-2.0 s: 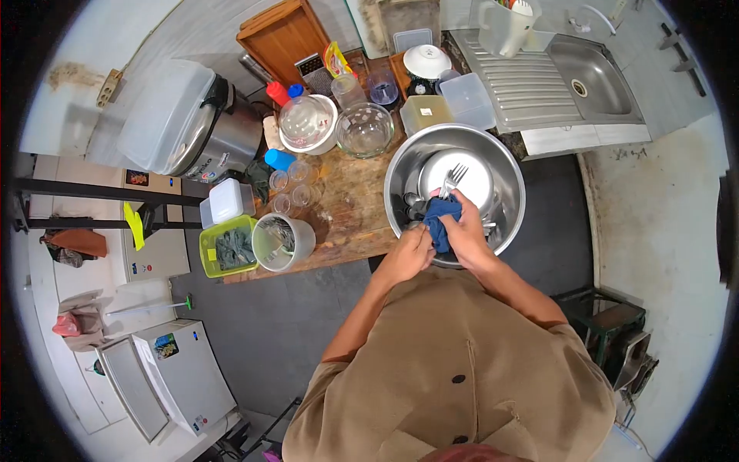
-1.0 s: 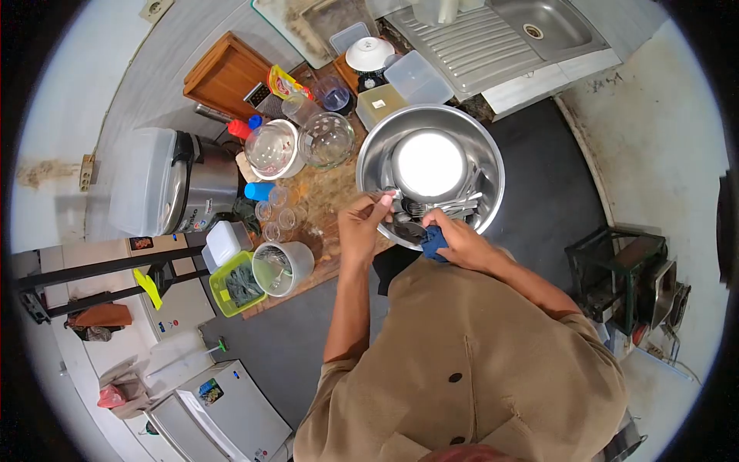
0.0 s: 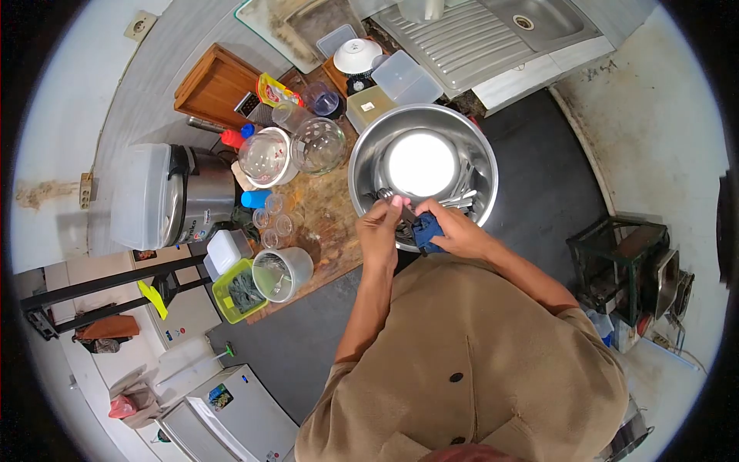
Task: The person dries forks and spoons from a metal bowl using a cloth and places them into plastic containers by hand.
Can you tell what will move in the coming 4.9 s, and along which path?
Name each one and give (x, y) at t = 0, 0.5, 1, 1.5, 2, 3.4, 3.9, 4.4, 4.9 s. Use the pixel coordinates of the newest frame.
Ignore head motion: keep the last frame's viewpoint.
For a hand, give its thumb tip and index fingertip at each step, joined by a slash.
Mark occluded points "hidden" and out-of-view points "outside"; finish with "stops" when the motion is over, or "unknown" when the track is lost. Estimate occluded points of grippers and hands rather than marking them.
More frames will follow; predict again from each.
blue cloth: (426, 232) (430, 238) (428, 243) (459, 218) (471, 223) (446, 227) (430, 222) stops
metal fork: (400, 208) (389, 211) (383, 217) (395, 214) (426, 208) hidden hidden hidden hidden
left hand: (398, 200)/(405, 203) (372, 194)/(380, 197) (362, 197)/(374, 204) (365, 198)/(376, 202) (409, 197)/(412, 200) (345, 227)/(341, 227) (292, 267)/(292, 270) (289, 279)/(288, 281) (292, 276)/(291, 279)
right hand: (432, 238)/(421, 212) (434, 246)/(420, 223) (431, 255)/(419, 231) (455, 232)/(453, 208) (468, 227)/(464, 207) (443, 227)/(435, 213) (434, 230)/(426, 219) (431, 228)/(424, 218) (426, 220)/(424, 214)

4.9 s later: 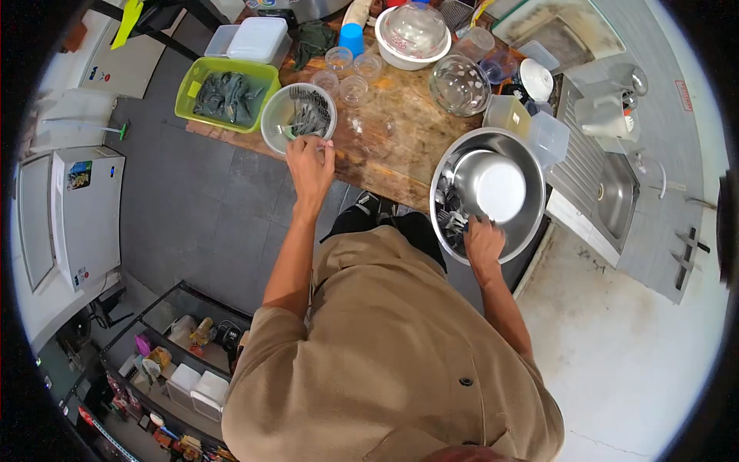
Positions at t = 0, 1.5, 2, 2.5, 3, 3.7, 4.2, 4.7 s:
blue cloth: (469, 229) (449, 225) (452, 211) (452, 217) (456, 214) (468, 208) (486, 180) (506, 183)
metal fork: hidden hidden hidden hidden hidden (379, 195) (398, 151) (417, 123)
left hand: (329, 145)/(323, 146) (309, 185)/(306, 188) (286, 136)/(283, 131) (287, 130)/(278, 127) (260, 153)/(253, 157) (364, 194)/(358, 192) (364, 154)/(366, 158) (375, 124)/(376, 132)
right hand: (470, 229)/(474, 225) (446, 226)/(452, 213) (448, 216)/(450, 205) (450, 224)/(450, 212) (456, 217)/(453, 206) (491, 194)/(463, 183) (502, 168)/(481, 164) (527, 173)/(513, 175)

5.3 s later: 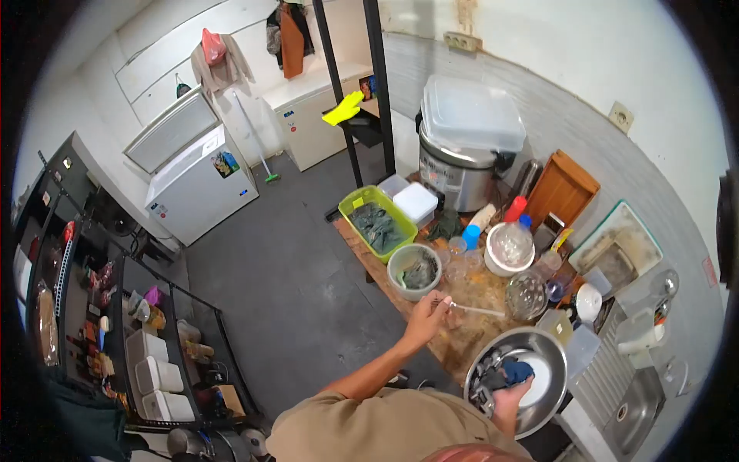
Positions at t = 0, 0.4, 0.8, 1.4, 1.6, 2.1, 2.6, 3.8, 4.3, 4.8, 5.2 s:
blue cloth: (513, 372) (497, 380) (512, 365) (526, 371) (519, 373) (464, 372) (447, 387) (528, 436) (558, 428) (523, 437) (507, 434)
metal fork: (470, 308) (451, 327) (468, 301) (475, 298) (473, 305) (477, 368) (465, 383) (520, 430) (523, 432) (537, 424) (514, 423)
left hand: (448, 299)/(448, 305) (428, 315)/(428, 323) (447, 290)/(448, 298) (450, 288)/(451, 296) (448, 293)/(448, 301) (458, 357)/(453, 362) (439, 377)/(428, 376) (511, 432)/(508, 424) (517, 438)/(503, 438) (513, 437)/(506, 432) (516, 429)/(513, 424)
right hand: (529, 365)/(522, 366) (516, 378)/(507, 376) (528, 368)/(522, 363) (541, 378)/(532, 363) (540, 373)/(530, 363) (476, 362)/(476, 349) (454, 381)/(467, 374) (525, 436)/(539, 424) (561, 426)/(572, 415) (526, 432)/(540, 418) (505, 437)/(518, 418)

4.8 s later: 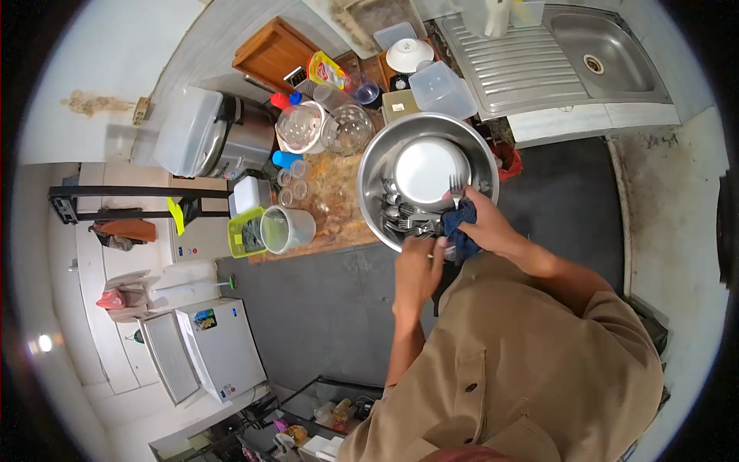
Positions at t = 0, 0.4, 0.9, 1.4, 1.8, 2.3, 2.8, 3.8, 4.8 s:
blue cloth: (460, 228) (437, 245) (486, 226) (499, 228) (482, 235) (441, 236) (415, 204) (436, 228) (368, 228)
metal fork: (455, 202) (421, 234) (375, 235) (423, 225) (432, 222) (407, 235) (419, 229) (389, 239) hidden
left hand: (442, 243)/(435, 245) (423, 239)/(417, 238) (343, 240)/(354, 247) (409, 223)/(407, 229) (414, 227)/(407, 231) (402, 245)/(395, 246) (416, 243)/(412, 237) (372, 241)/(373, 239) (276, 226)/(277, 227)
right hand: (457, 221)/(448, 196) (445, 247)/(420, 226) (499, 225)/(474, 199) (507, 228)/(482, 202) (488, 234)/(461, 213) (447, 232)/(418, 212) (420, 201)/(389, 179) (436, 219)/(413, 206) (368, 217)/(356, 205)

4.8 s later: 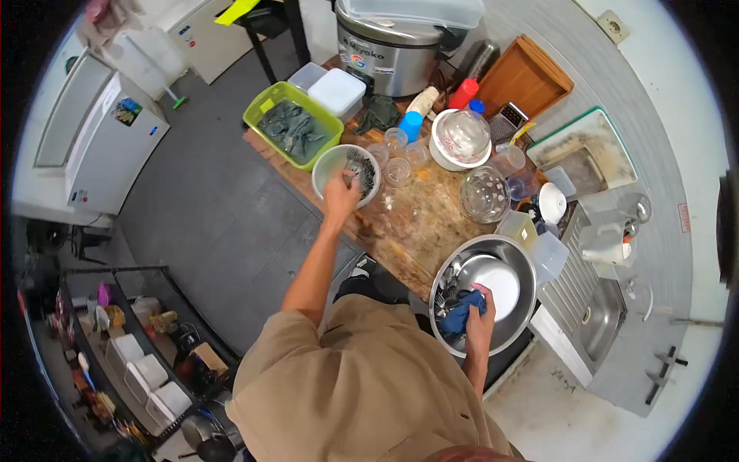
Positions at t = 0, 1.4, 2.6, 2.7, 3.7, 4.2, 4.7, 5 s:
blue cloth: (462, 312) (435, 257) (506, 357) (504, 367) (482, 359) (515, 366) (509, 363) (503, 361)
metal fork: hidden (428, 245) (507, 346) (506, 358) (468, 356) (474, 320) (462, 322) (460, 323)
left hand: (356, 177)/(351, 176) (414, 256)/(414, 253) (503, 359)/(503, 344) (500, 374)/(501, 359) (467, 359)/(453, 359) (464, 318)/(450, 316) (454, 315)/(445, 310) (461, 315)/(450, 307)
right hand: (471, 305)/(473, 287) (433, 249)/(457, 240) (505, 358)/(524, 339) (500, 370)/(516, 348) (481, 358)/(488, 353) (514, 368)/(530, 352) (509, 368)/(524, 352) (502, 364)/(517, 349)

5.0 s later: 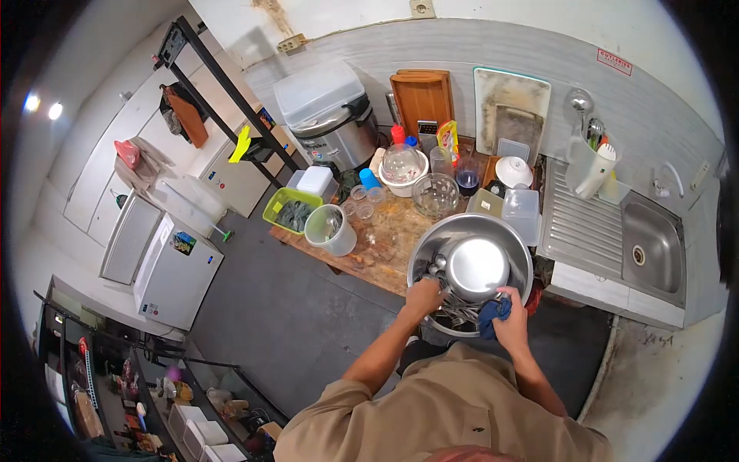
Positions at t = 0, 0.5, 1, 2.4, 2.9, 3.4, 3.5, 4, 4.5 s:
blue cloth: (494, 313) (492, 301) (462, 286) (395, 268) (346, 243) (364, 256) (367, 252) (495, 267) (497, 326)
metal fork: hidden hidden hidden (321, 215) (333, 232) (353, 249) (356, 247) (407, 240) (480, 312)
left hand: (446, 293)/(434, 291) (406, 261)/(397, 263) (341, 241)/(334, 243) (321, 210)/(318, 212) (328, 234)/(329, 235) (344, 256)/(346, 258) (348, 251)/(351, 254) (393, 251)/(395, 259) (474, 323)/(475, 317)
right hand: (497, 318)/(500, 292) (492, 295)/(494, 276) (464, 272)/(459, 259) (401, 258)/(397, 247) (348, 232)/(361, 219) (361, 250)/(373, 233) (364, 248)/(376, 229) (500, 253)/(523, 241) (497, 322)/(516, 305)

